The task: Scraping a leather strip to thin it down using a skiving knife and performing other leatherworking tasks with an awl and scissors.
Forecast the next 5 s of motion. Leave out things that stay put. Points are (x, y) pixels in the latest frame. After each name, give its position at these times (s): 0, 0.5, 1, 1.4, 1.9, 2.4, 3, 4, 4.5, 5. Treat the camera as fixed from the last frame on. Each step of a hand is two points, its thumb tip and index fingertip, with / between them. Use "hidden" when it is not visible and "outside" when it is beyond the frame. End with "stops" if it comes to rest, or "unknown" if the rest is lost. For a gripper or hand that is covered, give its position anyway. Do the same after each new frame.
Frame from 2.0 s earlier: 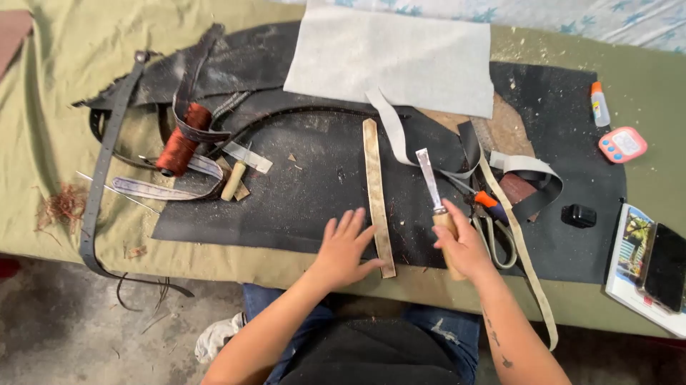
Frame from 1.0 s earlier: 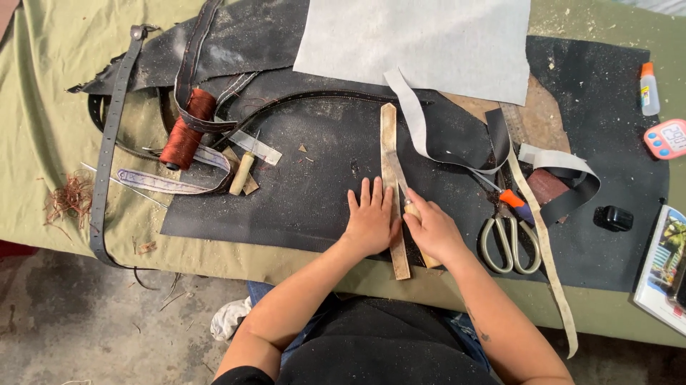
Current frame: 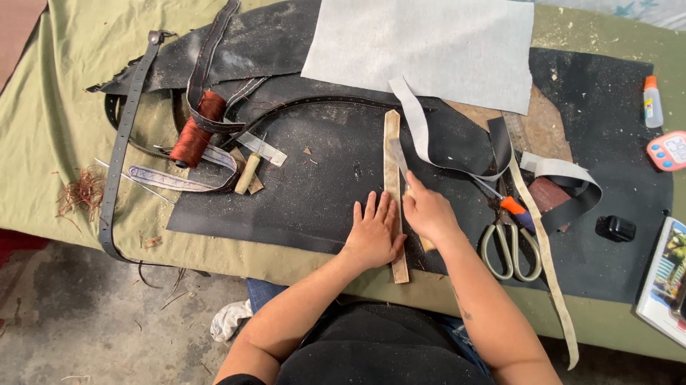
skiving knife with wooden handle: (411, 192) (406, 186) (406, 183) (410, 199) (416, 219) (418, 217) (416, 222) (415, 201) (412, 208) (440, 216)
left hand: (405, 237)/(393, 202) (407, 238)/(394, 204) (408, 236)/(400, 203) (408, 240)/(403, 214) (405, 243)/(398, 225) (404, 243)/(399, 225) (402, 240)/(394, 234) (402, 240)/(399, 224) (402, 243)/(398, 227) (411, 305)/(413, 233)
right hand: (404, 199)/(406, 175) (402, 191)/(403, 169) (401, 184)/(400, 163) (405, 202)/(403, 179) (411, 220)/(409, 197) (412, 221)/(412, 199) (412, 225)/(410, 202) (414, 204)/(411, 182) (406, 213)/(406, 189) (436, 222)/(445, 198)

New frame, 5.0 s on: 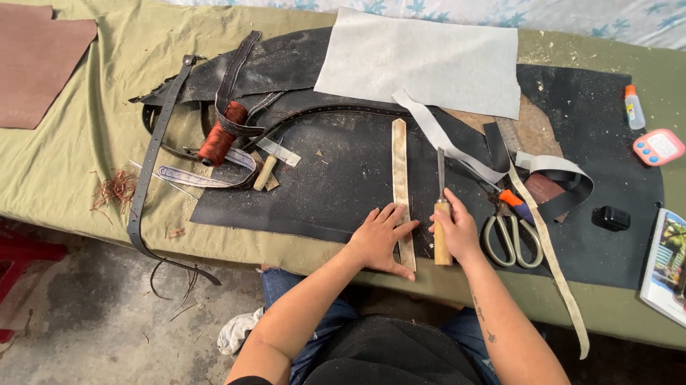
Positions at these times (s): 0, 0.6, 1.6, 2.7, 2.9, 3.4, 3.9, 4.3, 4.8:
skiving knife with wooden handle: (442, 206) (438, 206) (439, 205) (429, 207) stops
tan leather strip with pointed end: (401, 195) (397, 172) stops
dark strip with pale purple-stitched underside: (233, 184) (233, 184) (233, 184) (272, 135) (296, 135) (340, 89) (227, 70) (256, 78) (256, 78)
left hand: (417, 285)/(416, 221) (399, 235)/(403, 223) (374, 219)/(371, 207) (289, 158)/(282, 134) (316, 169)/(312, 139) (318, 115)/(334, 86) (220, 68)/(205, 39) (259, 106)/(249, 88) (263, 128)/(248, 105)
right hand: (438, 211)/(446, 191) (432, 219)/(443, 191) (434, 220)/(451, 192) (427, 224)/(435, 201) (427, 224)/(434, 202) stops

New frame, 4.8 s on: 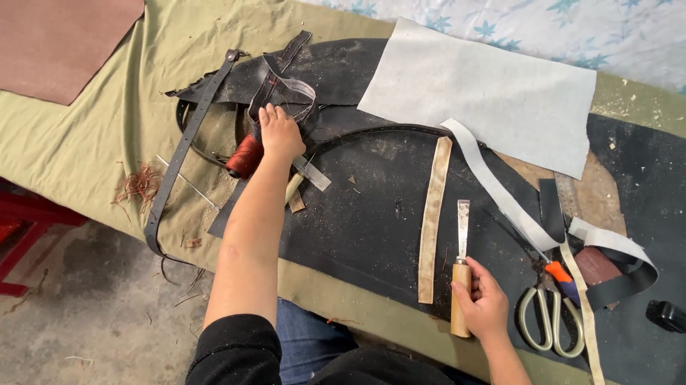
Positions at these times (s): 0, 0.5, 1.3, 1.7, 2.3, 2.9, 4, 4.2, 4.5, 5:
skiving knife with wooden handle: (462, 266) (462, 268) (462, 266) (463, 265) (466, 279) (458, 277) (450, 265) (450, 273) (449, 256) (449, 264)
dark strip with pale purple-stitched underside: (298, 88) (308, 90) (350, 77) stops
dark strip with white underside and loose threads: (301, 133) (301, 140) (228, 74) (233, 135) stops
left hand: (298, 141)/(287, 114) (314, 115)/(317, 122) (214, 34)/(215, 16) (176, 133)/(185, 112) (448, 288)/(438, 247) (447, 298)/(437, 259) (442, 299)/(432, 258) stops
right hand: (456, 285)/(466, 260) (457, 285)/(467, 260) (457, 286)/(467, 262) (458, 285)/(469, 260) (463, 288)/(460, 261) (452, 283)/(448, 260) (451, 262)/(443, 243) (452, 270)/(445, 249) (452, 254)/(444, 234) (459, 265)/(449, 241)

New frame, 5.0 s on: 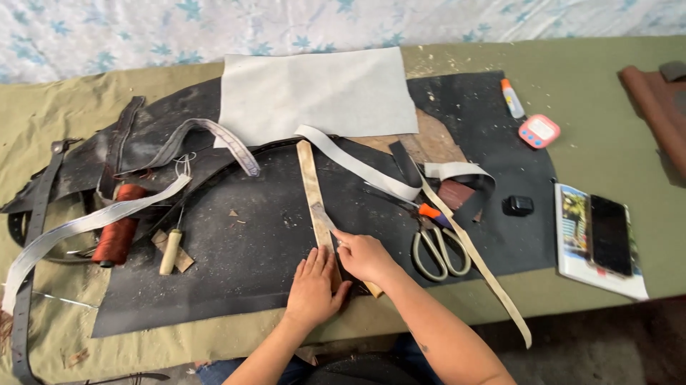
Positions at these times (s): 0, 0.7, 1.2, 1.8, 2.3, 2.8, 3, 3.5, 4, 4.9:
skiving knife with wooden handle: (347, 249) (356, 271) (354, 268) (348, 252) stops
glue bottle with orange cap: (511, 98) (511, 98) (511, 98) (509, 94) (507, 99) (424, 108) (388, 159) (377, 192) (388, 196) (384, 199)
left hand: (350, 281)/(332, 250) (352, 290)/(331, 258) (351, 287)/(332, 257) (350, 295)/(331, 269) unknown
right hand: (344, 246)/(333, 230) (352, 280)/(343, 258) (351, 277)/(348, 250) (507, 98)/(511, 94) (506, 112)/(517, 109) (432, 119)/(425, 110) (404, 167)/(392, 153) (379, 200)/(382, 178) (402, 188)/(377, 193) (398, 197)/(375, 209)

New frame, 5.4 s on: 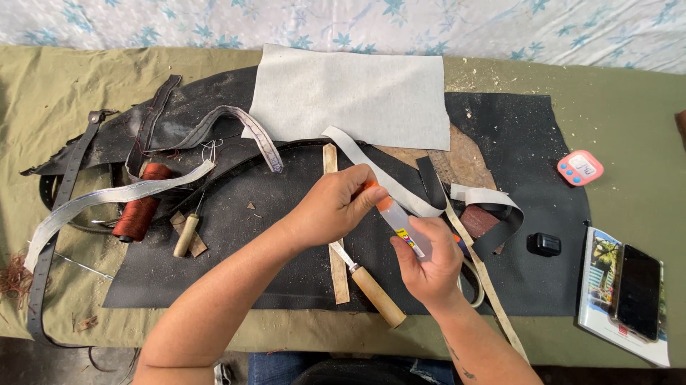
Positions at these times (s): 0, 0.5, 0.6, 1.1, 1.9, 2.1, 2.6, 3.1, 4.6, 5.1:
glue bottle with orange cap: (398, 221) (395, 230) (398, 224) (395, 206) (482, 176) (510, 147) (543, 126) (547, 124) (542, 129) (542, 129)
left hand: (386, 186)/(379, 198) (389, 198)/(391, 199) (376, 186)/(382, 179) (346, 191)/(388, 181) (296, 221)/(298, 200) (268, 257)/(250, 235) (266, 277)/(246, 261) (268, 278)/(246, 260) (272, 275)/(250, 251) (278, 281)/(270, 265)
right hand: (396, 235)/(412, 219) (412, 233)/(389, 225) (408, 233)/(395, 219) (390, 219)/(407, 205) (485, 181)/(466, 173) (503, 153)/(505, 149) (532, 132)/(541, 127) (526, 137)/(538, 132) (524, 142)/(543, 137) (344, 288)/(350, 257)

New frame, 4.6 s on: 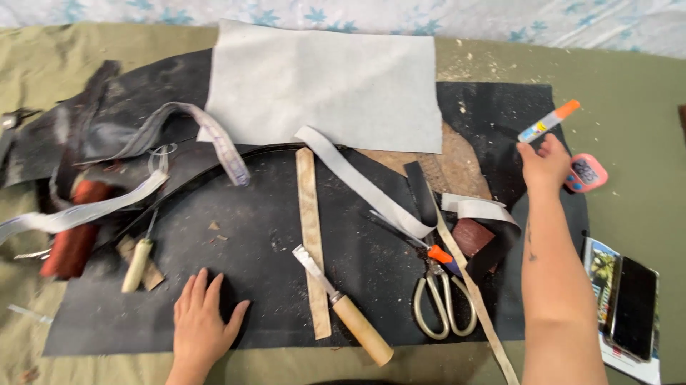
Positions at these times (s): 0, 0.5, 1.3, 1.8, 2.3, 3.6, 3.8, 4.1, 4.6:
skiving knife with wooden handle: (339, 301) (336, 304) (367, 290) (367, 292) (339, 290) (326, 300) (328, 295) (329, 303) (328, 305)
tan leather strip with pointed end: (312, 242) (312, 242) (312, 242) (312, 242) (312, 242) (323, 305) stops
left hand: (245, 304)/(219, 277) (252, 314)/(242, 294) (250, 325)/(244, 310) (337, 287)/(325, 247) (345, 336)/(330, 292) (323, 320)/(314, 281) stops
right hand: (523, 142)/(543, 137) (327, 316)/(332, 281) (367, 287)/(367, 258) (362, 288)/(360, 255) (326, 289)/(321, 260) (313, 294)/(307, 266) (316, 291)/(307, 265) (316, 295)/(308, 270) (313, 297)/(306, 271)

